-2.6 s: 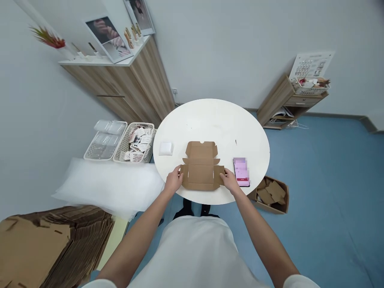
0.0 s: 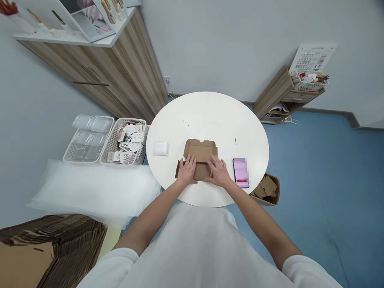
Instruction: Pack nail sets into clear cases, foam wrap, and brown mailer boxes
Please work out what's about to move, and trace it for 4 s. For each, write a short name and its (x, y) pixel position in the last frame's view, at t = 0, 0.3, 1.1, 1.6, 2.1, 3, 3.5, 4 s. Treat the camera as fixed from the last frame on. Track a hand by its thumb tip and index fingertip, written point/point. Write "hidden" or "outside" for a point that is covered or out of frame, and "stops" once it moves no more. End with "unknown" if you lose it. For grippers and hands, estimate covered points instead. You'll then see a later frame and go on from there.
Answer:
left hand: (196, 183)/(197, 160) (193, 187)/(188, 162) (180, 176)/(182, 165) (181, 172)/(179, 161) (183, 171)/(183, 171) (188, 189)/(189, 164) (189, 187)/(190, 163) (190, 186)/(190, 161)
right hand: (207, 178)/(206, 161) (205, 184)/(202, 163) (206, 184)/(202, 165) (206, 184)/(201, 167) (203, 187)/(198, 169) (202, 187)/(198, 167) (217, 185)/(220, 166) (215, 176)/(215, 165)

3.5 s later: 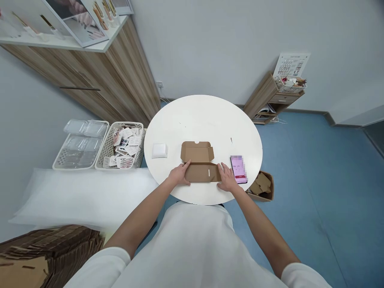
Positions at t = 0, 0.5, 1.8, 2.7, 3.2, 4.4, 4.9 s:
brown cardboard mailer box: (199, 164) (198, 164) (202, 162) (203, 162) (205, 161) (206, 156) (206, 156)
white foam-wrapped nail case: (159, 150) (159, 150) (159, 150) (159, 150) (159, 150) (161, 150) (191, 156)
left hand: (191, 186)/(190, 162) (192, 185)/(190, 161) (189, 178)/(185, 166) (191, 176)/(191, 168) (194, 176)/(189, 169) (159, 154)/(158, 149) (186, 161)/(182, 154)
right hand: (218, 182)/(219, 164) (215, 174)/(214, 164) (214, 174)/(214, 173) (216, 174)/(216, 169) (217, 176)/(220, 168) (169, 153)/(170, 148) (200, 159)/(199, 155)

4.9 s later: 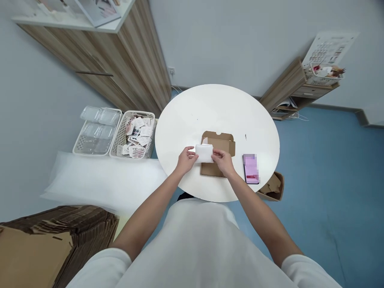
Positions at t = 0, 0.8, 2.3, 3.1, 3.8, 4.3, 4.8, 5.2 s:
brown cardboard mailer box: (218, 149) (218, 149) (215, 153) (212, 166) (209, 168) (211, 165) stops
white foam-wrapped nail case: (204, 153) (219, 168) (216, 171) (216, 171) hidden hidden hidden hidden
left hand: (197, 156)/(193, 148) (208, 170)/(209, 166) (203, 150)/(207, 146) (192, 169)/(201, 155) (197, 167)/(194, 163) (199, 163)/(199, 164) (200, 162)/(196, 160) (205, 174)/(198, 158)
right hand: (212, 156)/(211, 151) (223, 170)/(219, 165) (233, 157)/(228, 147) (231, 178)/(228, 160) (224, 176)/(226, 170) (225, 171)/(226, 167) (228, 179)/(231, 163) (229, 174)/(227, 164)

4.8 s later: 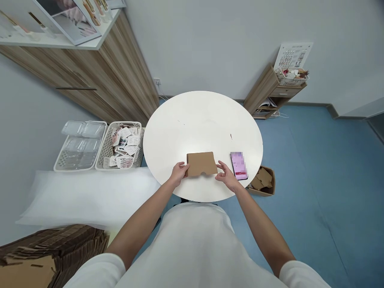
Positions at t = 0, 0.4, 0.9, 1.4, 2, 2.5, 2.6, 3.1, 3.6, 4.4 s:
left hand: (189, 164)/(186, 163) (194, 175)/(186, 160) (186, 176)/(190, 165) (186, 182)/(192, 168) (189, 163)/(189, 158) (191, 164)/(190, 156) (190, 165)/(190, 156) (189, 167)/(192, 159) (189, 168)/(192, 161) (190, 165)/(188, 158)
right hand: (216, 177)/(219, 161) (218, 172)/(214, 163) (221, 172)/(214, 165) (217, 181)/(213, 171) (219, 158)/(215, 156) (218, 155)/(215, 158) (218, 155)/(214, 159) (219, 162)/(215, 158) stops

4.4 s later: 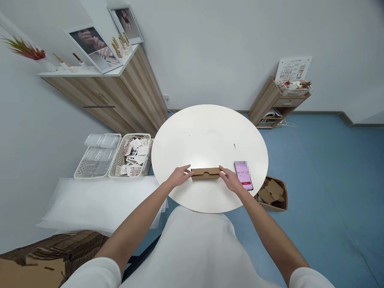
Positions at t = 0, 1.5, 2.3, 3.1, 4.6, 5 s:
brown cardboard mailer box: (206, 174) (208, 179) (208, 179) (305, 193) hidden hidden
left hand: (193, 174)/(192, 167) (200, 185)/(198, 180) (199, 184)/(196, 174) (300, 188)/(290, 177) (155, 197)/(155, 192) (143, 201)/(143, 198)
right hand: (221, 174)/(219, 167) (219, 185)/(221, 175) (220, 187)/(222, 176) (312, 205)/(320, 205) (172, 196)/(168, 193) (164, 188)/(159, 187)

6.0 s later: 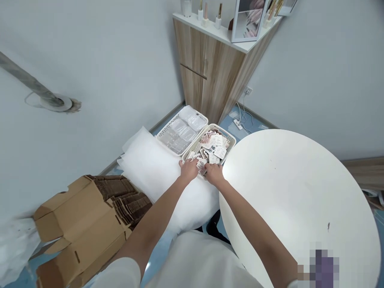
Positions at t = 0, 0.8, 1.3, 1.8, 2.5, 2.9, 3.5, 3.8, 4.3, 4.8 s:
card of pink press-on nails: hidden hidden hidden (209, 166) (305, 262) (317, 272) (314, 276) (310, 278) (310, 280) (307, 261)
left hand: (194, 168)/(199, 162) (197, 173)/(200, 164) (196, 169)/(198, 158) (206, 165)/(206, 157) (303, 256)/(296, 249) (315, 269)/(304, 262) (300, 284)/(320, 258) (300, 285)/(313, 265) outside/(309, 267) (301, 276)/(302, 251)
right hand: (209, 173)/(205, 170) (206, 166)/(206, 166) (207, 162)/(206, 161) (214, 165)/(215, 163) (326, 271)/(318, 261) outside/(324, 284) outside/(324, 276) (328, 284)/(318, 272) (329, 283)/(319, 270) outside/(321, 271)

